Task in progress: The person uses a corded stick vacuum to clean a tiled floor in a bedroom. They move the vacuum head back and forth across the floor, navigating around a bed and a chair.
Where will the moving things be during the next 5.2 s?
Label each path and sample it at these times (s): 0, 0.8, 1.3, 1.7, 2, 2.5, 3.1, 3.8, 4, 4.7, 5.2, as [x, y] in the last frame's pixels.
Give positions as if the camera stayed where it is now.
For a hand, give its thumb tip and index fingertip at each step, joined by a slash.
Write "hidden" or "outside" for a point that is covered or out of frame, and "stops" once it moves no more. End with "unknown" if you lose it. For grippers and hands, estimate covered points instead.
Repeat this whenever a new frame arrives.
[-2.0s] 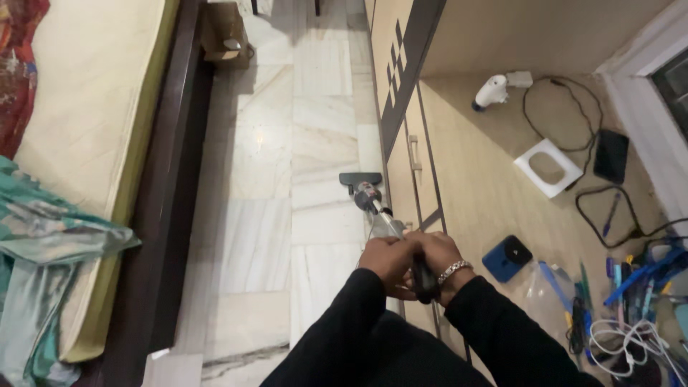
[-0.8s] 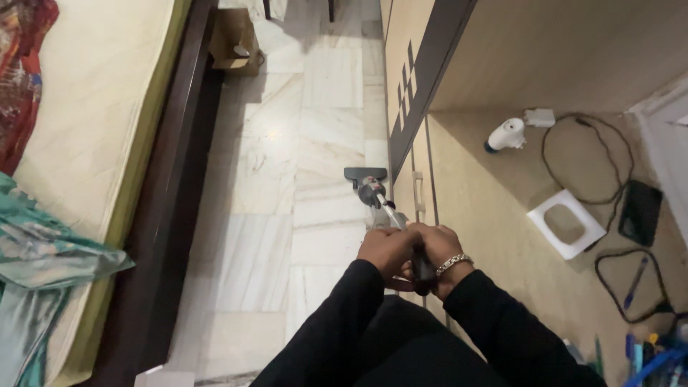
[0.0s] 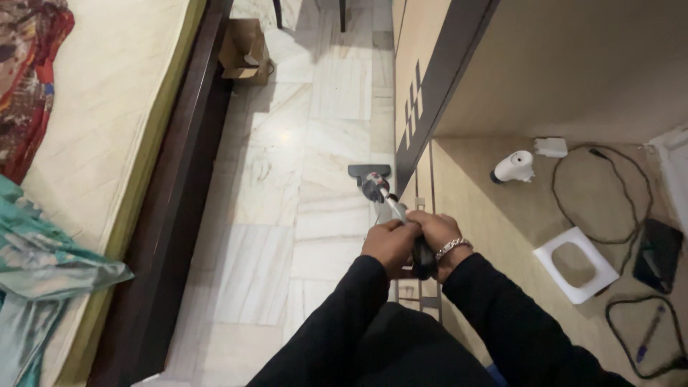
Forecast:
grey corded stick vacuum: [388, 200] [377, 119] [366, 93] [366, 59] [365, 45] [364, 31] [366, 10] outside outside outside outside
left hand: [417, 227]/[420, 230] [410, 142]/[412, 153] [395, 115]/[399, 127] [392, 76]/[396, 88] [389, 58]/[393, 69] [386, 79]/[388, 61] [385, 18]/[386, 35] outside outside outside outside
right hand: [410, 210]/[406, 221] [406, 131]/[404, 145] [390, 103]/[390, 117] [388, 69]/[391, 81] [384, 51]/[384, 65] [382, 39]/[385, 52] [381, 23]/[384, 31] outside outside outside outside

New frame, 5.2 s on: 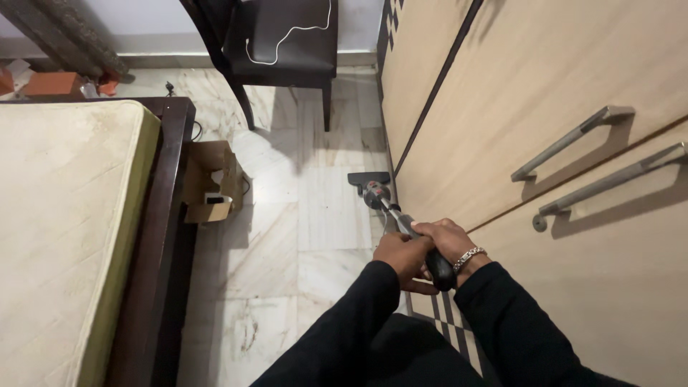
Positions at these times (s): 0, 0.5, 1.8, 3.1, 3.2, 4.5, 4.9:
grey corded stick vacuum: [389, 209] [383, 194] [389, 96] [379, 50] [377, 46] [358, 28] [355, 25]
left hand: [432, 239]/[425, 250] [424, 225]/[414, 232] [425, 111]/[415, 126] [410, 52]/[407, 67] [408, 47]/[404, 61] [384, 24]/[383, 37] [383, 21]/[385, 34]
right hand: [416, 221]/[417, 235] [408, 207]/[406, 226] [409, 110]/[407, 124] [400, 61]/[398, 72] [398, 55]/[397, 67] [380, 43]/[382, 49] [378, 37]/[379, 44]

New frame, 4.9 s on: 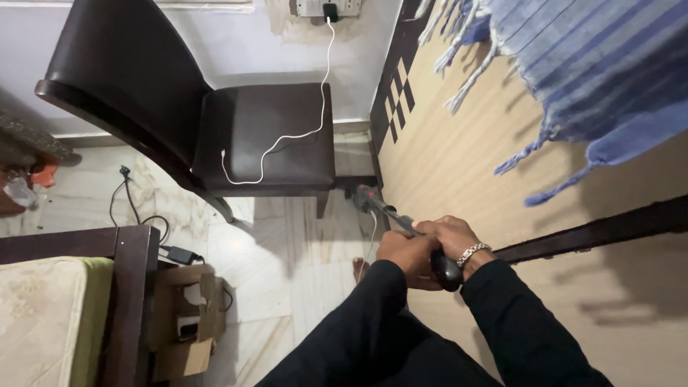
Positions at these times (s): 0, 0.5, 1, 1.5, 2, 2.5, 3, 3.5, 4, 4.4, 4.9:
grey corded stick vacuum: [385, 211] [380, 194] [374, 164] [370, 146] [372, 147] [367, 140] [362, 137] [360, 137] [358, 141] [360, 150] [367, 158]
left hand: [437, 240]/[436, 250] [421, 218]/[418, 226] [406, 184]/[406, 192] [398, 165]/[395, 172] [402, 166]/[391, 174] [404, 164]/[391, 169] [402, 159]/[397, 164] [396, 165]/[387, 159] [385, 158]/[378, 157] [398, 188]/[379, 180] [408, 207]/[388, 196]
right hand: [419, 223]/[421, 231] [404, 207]/[405, 219] [393, 178]/[392, 190] [385, 163]/[390, 174] [386, 154]/[390, 169] [390, 151]/[392, 164] [389, 146]/[391, 155] [379, 138]/[381, 146] [373, 147]/[378, 156] [379, 164]/[381, 173] [392, 172]/[391, 181]

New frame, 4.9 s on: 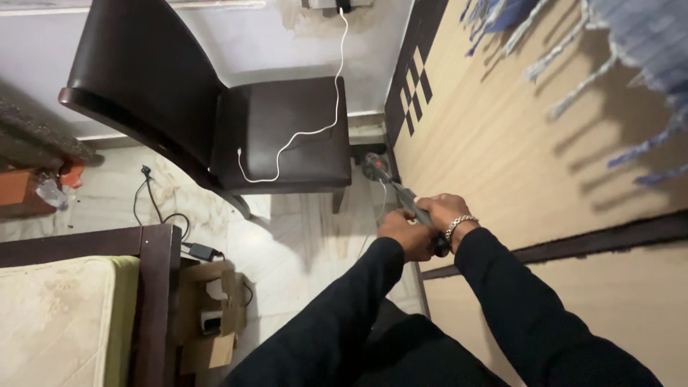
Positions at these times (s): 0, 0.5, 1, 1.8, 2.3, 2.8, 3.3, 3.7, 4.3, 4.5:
grey corded stick vacuum: [391, 184] [402, 214] [420, 246] [430, 314] outside outside outside outside [449, 386] [442, 376]
left hand: [438, 238]/[415, 224] [430, 235]/[430, 258] [454, 245]/[447, 270] [440, 313]/[438, 319] outside outside outside outside outside outside
right hand: [418, 199]/[417, 207] [427, 223]/[422, 236] [444, 242]/[438, 250] [429, 285]/[427, 302] [440, 370]/[440, 383] outside outside outside outside outside

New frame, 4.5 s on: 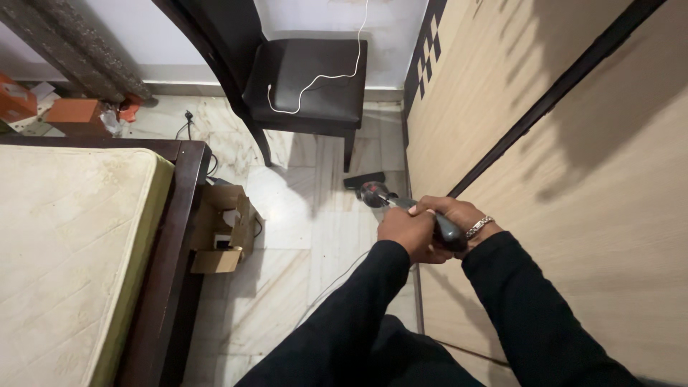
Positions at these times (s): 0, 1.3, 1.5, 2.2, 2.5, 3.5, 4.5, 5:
grey corded stick vacuum: [391, 201] [380, 185] [384, 180] [399, 158] [398, 157] [395, 144] [358, 129] [363, 135]
left hand: [440, 256]/[426, 232] [414, 200]/[402, 213] [420, 196]/[410, 211] [433, 180]/[427, 188] [425, 170]/[418, 181] [418, 185]/[413, 181] [367, 161]/[371, 155] [381, 176]/[381, 168]
right hand: [417, 206]/[421, 216] [402, 186]/[400, 200] [407, 182]/[405, 197] [417, 163]/[414, 177] [411, 158]/[409, 172] [405, 163]/[406, 173] [369, 142]/[362, 154] [369, 156]/[372, 166]

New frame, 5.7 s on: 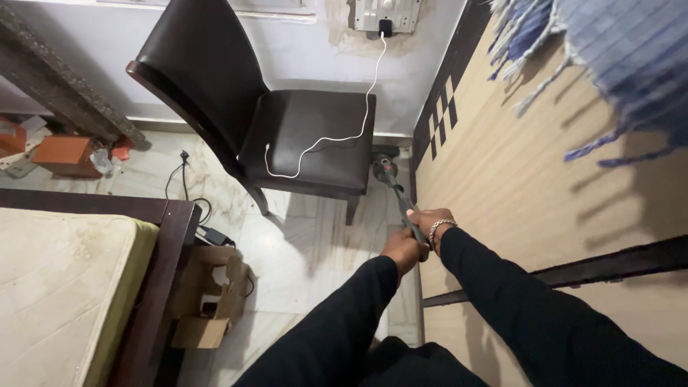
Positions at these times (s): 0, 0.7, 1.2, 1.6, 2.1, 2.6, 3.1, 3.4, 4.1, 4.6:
grey corded stick vacuum: [397, 190] [409, 184] [408, 190] [406, 200] [399, 211] [401, 252] [412, 283] [423, 297] [434, 321] [430, 298]
left hand: [425, 250]/[426, 244] [426, 227]/[423, 214] [430, 239]/[431, 234] [422, 240]/[424, 242] [420, 239]/[422, 246] [427, 277]/[423, 287] [437, 317]/[428, 329] [468, 337]/[453, 345] [529, 361]/[525, 360] [506, 328]/[498, 325]
right hand: [409, 210]/[411, 220] [423, 197]/[431, 207] [417, 209]/[420, 213] [417, 219]/[419, 231] [413, 227]/[416, 238] [417, 264]/[420, 273] [426, 300]/[424, 310] [443, 313]/[447, 330] [496, 321]/[494, 335] [481, 306]/[478, 311]

